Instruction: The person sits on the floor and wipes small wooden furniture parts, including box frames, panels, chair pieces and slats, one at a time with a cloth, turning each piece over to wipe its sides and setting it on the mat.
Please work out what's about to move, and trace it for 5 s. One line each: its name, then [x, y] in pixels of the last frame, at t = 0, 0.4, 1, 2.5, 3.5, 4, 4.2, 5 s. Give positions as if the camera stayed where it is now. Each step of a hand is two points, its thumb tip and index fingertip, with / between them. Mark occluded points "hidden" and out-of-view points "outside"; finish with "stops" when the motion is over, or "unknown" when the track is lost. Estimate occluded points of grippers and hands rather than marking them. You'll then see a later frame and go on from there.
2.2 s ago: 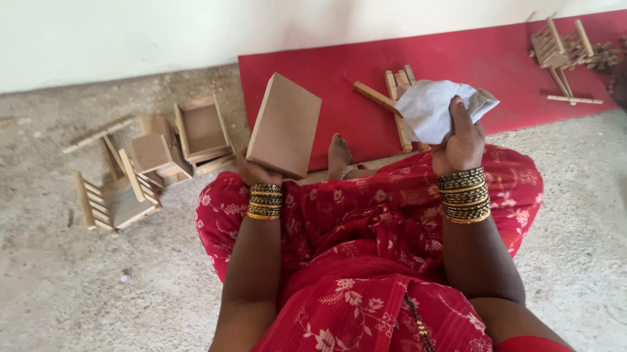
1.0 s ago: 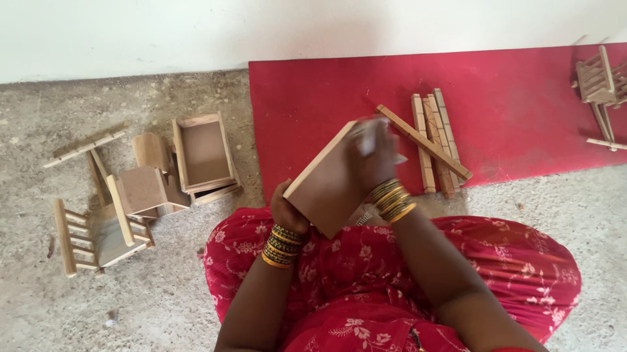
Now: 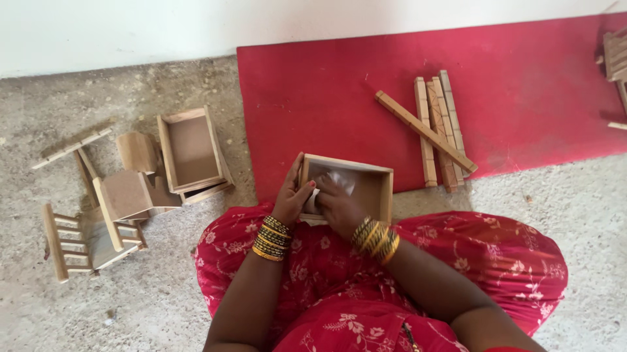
pale striped cloth: [328, 189] [338, 195] [380, 148] [380, 159] [323, 159] [315, 157] [366, 127] [328, 215]
shallow wooden tray: [347, 191] [341, 190] [390, 146] [423, 127] stops
shallow wooden tray: [191, 149] [191, 149] [191, 149] [195, 137] [328, 172] [331, 177] [329, 181] [319, 156]
left hand: [312, 183]/[300, 153] [306, 183]/[294, 158] [300, 173]/[302, 166] [215, 146]/[220, 164] [286, 170]/[295, 191] [280, 175]/[292, 196] [279, 172]/[285, 194] [261, 168]/[284, 162]
right hand: [319, 205]/[317, 198] [338, 210]/[348, 199] [374, 165]/[380, 153] [377, 170]/[381, 158] [325, 168]/[323, 167] [322, 177]/[319, 173] [371, 138]/[366, 136] [325, 192]/[331, 169]

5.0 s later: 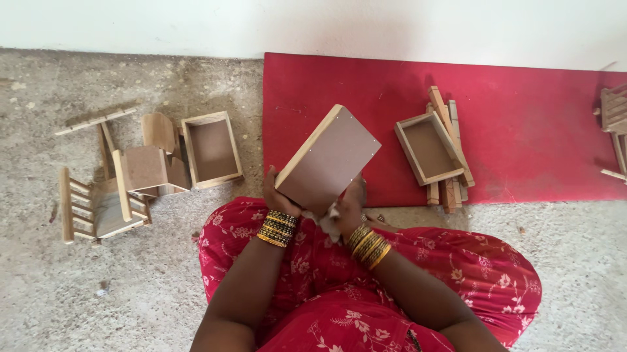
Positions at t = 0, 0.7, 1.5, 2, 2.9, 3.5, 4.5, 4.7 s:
pale striped cloth: [328, 221] [324, 199] [316, 208] [356, 162] [324, 173] [401, 168] [353, 183] [367, 197]
shallow wooden tray: [328, 160] [313, 152] [337, 166] [336, 171] [336, 177] [344, 190] [353, 189] [356, 192]
left hand: [270, 167]/[293, 165] [269, 167]/[287, 162] [288, 168]/[305, 175] [287, 170]/[308, 167] [287, 173]/[304, 173] [298, 176]/[307, 177] [320, 207]/[318, 171] [322, 209]/[321, 171]
right hand: [328, 199]/[337, 178] [325, 208]/[338, 187] [331, 183]/[334, 160] [358, 170]/[352, 169] [318, 188]/[326, 159] [433, 165]/[402, 160] [350, 187]/[354, 181] [363, 195]/[373, 191]

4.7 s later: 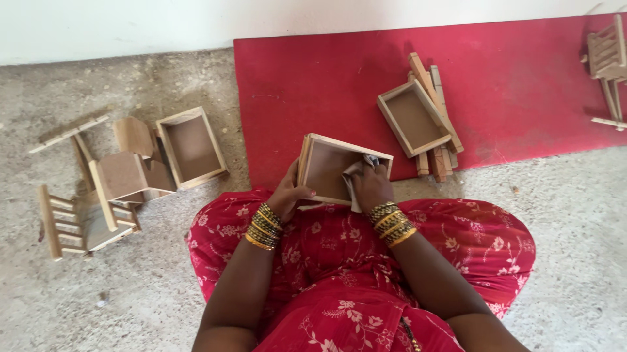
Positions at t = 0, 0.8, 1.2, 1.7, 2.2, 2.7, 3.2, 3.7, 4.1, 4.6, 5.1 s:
pale striped cloth: [358, 176] [340, 166] [354, 173] [330, 174] [447, 149] [448, 147] [444, 149] [439, 150] [426, 146] [427, 154] [420, 159]
shallow wooden tray: [344, 172] [346, 177] [342, 177] [351, 176] [334, 159] [377, 108] [412, 93] stops
shallow wooden tray: [192, 147] [192, 147] [192, 147] [192, 147] [192, 147] [192, 147] [192, 147] [192, 147] [192, 147] [198, 152] [303, 145]
left hand: [312, 194]/[308, 156] [317, 205]/[312, 161] [313, 205]/[307, 162] [316, 204]/[313, 165] [299, 176]/[295, 167] [346, 120]/[339, 125] [390, 102]/[383, 108] [342, 119]/[337, 117] [229, 167]/[211, 165] [243, 162]/[233, 166] [270, 133]/[280, 153]
right hand: [353, 174]/[363, 169] [334, 179]/[336, 176] [352, 169]/[352, 163] [334, 192]/[325, 188] [448, 146]/[455, 137] [458, 143]/[467, 135] [457, 143]/[466, 136] [452, 144]/[460, 137] [437, 139]/[444, 131] [435, 143]/[438, 136] [426, 147]/[427, 136]

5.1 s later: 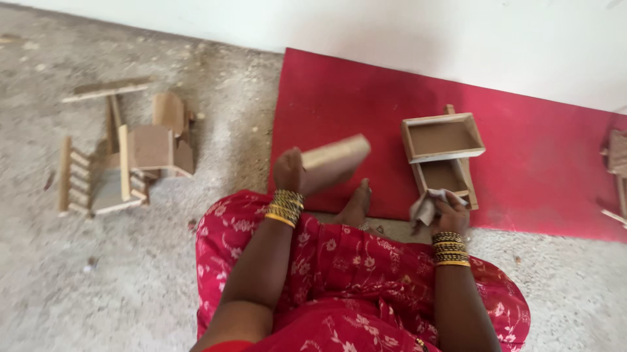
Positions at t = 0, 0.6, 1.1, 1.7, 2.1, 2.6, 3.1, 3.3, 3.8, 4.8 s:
pale striped cloth: [431, 205] [383, 172] [377, 158] [347, 162] [382, 167] [359, 158] [336, 180] [375, 134] [411, 174] [354, 201]
shallow wooden tray: [331, 164] [340, 167] [339, 169] [342, 168] [337, 172] [344, 168] [357, 157] [346, 167] [355, 179] [350, 190]
left hand: [296, 143]/[299, 164] [309, 157]/[309, 183] [305, 160]/[306, 187] [309, 159]/[310, 183] [305, 155]/[306, 182] [294, 153]/[323, 164] [294, 156]/[329, 161] [309, 159]/[336, 167] [317, 162]/[320, 157] [327, 189]/[333, 153]
right hand: [440, 196]/[443, 185] [372, 159]/[372, 162] [367, 153]/[366, 152] [346, 174]/[340, 177] [377, 158]/[374, 157] [338, 164]/[341, 148] [313, 192]/[312, 170] [359, 138]/[371, 115] [425, 151]/[412, 141] [365, 191]/[367, 183]

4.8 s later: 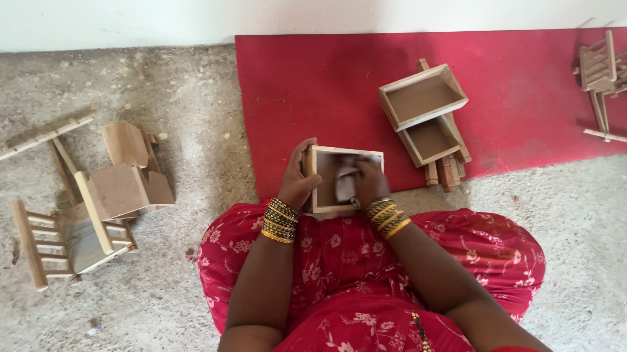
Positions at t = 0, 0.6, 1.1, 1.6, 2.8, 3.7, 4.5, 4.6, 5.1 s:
pale striped cloth: [347, 181] [331, 180] [336, 175] [375, 170] [428, 184] [406, 176] [388, 184] [393, 184] [394, 186]
shallow wooden tray: [345, 180] [350, 185] [356, 186] [358, 187] [351, 168] [433, 138] [426, 129] stops
left hand: [319, 179]/[315, 140] [325, 170]/[317, 142] [328, 170]/[324, 145] [331, 176]/[327, 150] [295, 166]/[291, 159] [285, 150]/[281, 145] [167, 148]/[133, 156] [161, 153]/[140, 169] [107, 179]/[106, 180]
right hand: [356, 168]/[355, 159] [323, 197]/[319, 195] [326, 193]/[323, 189] [366, 181]/[370, 167] [421, 162]/[419, 161] [416, 149]/[418, 157] [388, 190]/[397, 168] [390, 200]/[394, 169] [393, 196]/[391, 181]

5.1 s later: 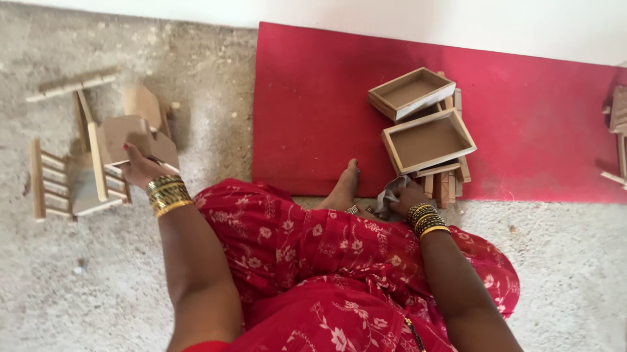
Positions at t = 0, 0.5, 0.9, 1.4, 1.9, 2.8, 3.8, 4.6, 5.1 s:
pale striped cloth: [393, 195] [393, 199] [373, 170] [303, 143] [338, 139] [345, 143] [343, 149] [353, 150] [352, 143]
wooden toy tractor body: [138, 135] [288, 133] [308, 152] [308, 155] [301, 150] [300, 152] [304, 150] [313, 159] [315, 158]
left hand: [117, 135]/[118, 137] [260, 133]/[258, 125] [286, 143]/[304, 141] [271, 151]/[305, 137] [297, 142]/[302, 139] [292, 147]/[292, 144] [291, 145]/[294, 141] [327, 180]/[322, 171] [328, 188]/[322, 177]
right hand: [390, 204]/[392, 190] [390, 202]/[391, 189] [377, 160]/[379, 152] [299, 150]/[307, 128] [333, 143]/[342, 122] [326, 141]/[337, 137] [334, 147]/[329, 145] [346, 147]/[338, 136] [348, 150]/[352, 130]

